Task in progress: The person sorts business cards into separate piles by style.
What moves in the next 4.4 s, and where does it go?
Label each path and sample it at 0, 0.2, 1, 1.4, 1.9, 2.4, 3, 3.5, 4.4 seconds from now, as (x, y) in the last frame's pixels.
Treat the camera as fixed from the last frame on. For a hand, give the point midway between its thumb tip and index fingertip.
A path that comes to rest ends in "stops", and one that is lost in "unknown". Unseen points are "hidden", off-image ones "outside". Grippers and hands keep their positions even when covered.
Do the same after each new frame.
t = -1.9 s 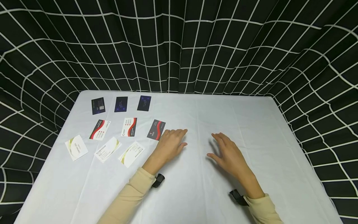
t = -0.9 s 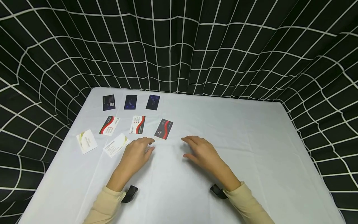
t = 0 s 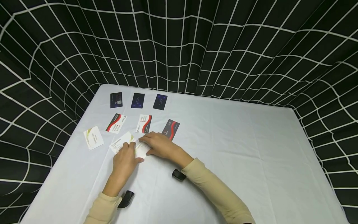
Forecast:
white business card with yellow swoosh: (142, 150) (142, 149) (174, 136) (198, 125) (201, 120) stops
left hand: (142, 153) (143, 153) (170, 135) (193, 122) (198, 116) (198, 117) (198, 116) (198, 117) (172, 117)
right hand: (146, 148) (147, 148) (183, 133) (207, 124) (212, 118) (212, 120) (211, 121) (212, 122) (179, 123)

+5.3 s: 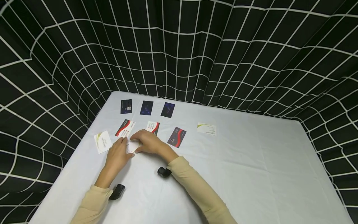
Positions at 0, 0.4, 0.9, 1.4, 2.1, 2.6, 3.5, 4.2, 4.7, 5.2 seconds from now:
white business card with yellow swoosh: (132, 147) (130, 147) (131, 144) (144, 137) (187, 130) (204, 127) (211, 128) stops
left hand: (132, 146) (132, 147) (132, 148) (141, 136) (183, 127) (200, 124) (204, 125) (204, 125) (195, 121) (158, 116)
right hand: (136, 146) (134, 147) (136, 142) (153, 133) (196, 130) (214, 129) (220, 130) (220, 130) (209, 127) (164, 126)

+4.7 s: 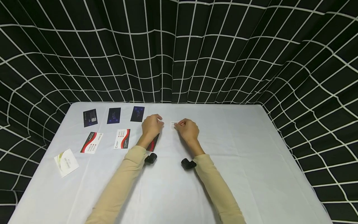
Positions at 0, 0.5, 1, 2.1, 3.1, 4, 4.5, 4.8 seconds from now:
white business card with yellow swoosh: (66, 162) (66, 162) hidden (78, 152) (153, 132) (180, 124) stops
left hand: (165, 121) (125, 122) (79, 148) (79, 139) (150, 127) (177, 121) stops
right hand: (180, 125) (132, 131) (95, 153) (88, 152) (164, 130) (191, 122) stops

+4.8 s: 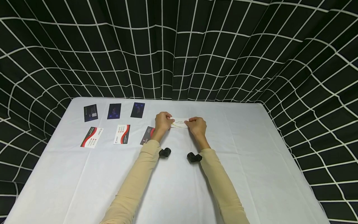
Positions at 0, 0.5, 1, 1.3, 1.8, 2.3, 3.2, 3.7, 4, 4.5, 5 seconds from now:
dark gray business card with red wave: (147, 135) (147, 135) (147, 135) (147, 135) (148, 134) (150, 138) (175, 133) (191, 130) (198, 125) (202, 123) (202, 123)
left hand: (176, 119) (176, 119) (162, 117) (151, 124) (152, 140) (153, 140) (173, 130) (187, 129) (194, 124) (197, 124) (197, 125)
right hand: (191, 122) (190, 122) (183, 124) (164, 127) (153, 132) (159, 133) (186, 130) (203, 128) (210, 123) (213, 122) (213, 123)

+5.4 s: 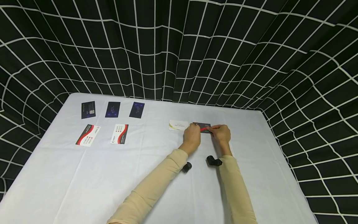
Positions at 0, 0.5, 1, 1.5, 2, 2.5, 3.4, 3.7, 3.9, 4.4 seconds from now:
white business card with red wave: (119, 134) (119, 134) (119, 134) (119, 134) (119, 131) (121, 130) (137, 129) (153, 126) (165, 125) (190, 128)
left hand: (200, 131) (201, 131) (188, 125) (141, 120) (122, 138) (122, 137) (136, 128) (149, 125) (161, 125) (184, 128)
right hand: (213, 129) (213, 129) (200, 126) (162, 127) (127, 127) (127, 129) (149, 125) (165, 124) (177, 124) (202, 128)

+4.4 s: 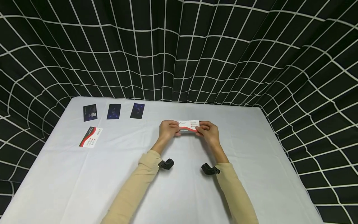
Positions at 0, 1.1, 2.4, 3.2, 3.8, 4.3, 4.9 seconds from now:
white business card with red wave: (189, 126) (202, 125) stops
left hand: (183, 126) (197, 124) (199, 123) (149, 117) (97, 135) (93, 138) (93, 131)
right hand: (201, 126) (214, 125) (214, 126) (169, 124) (116, 129) (96, 131) (104, 127)

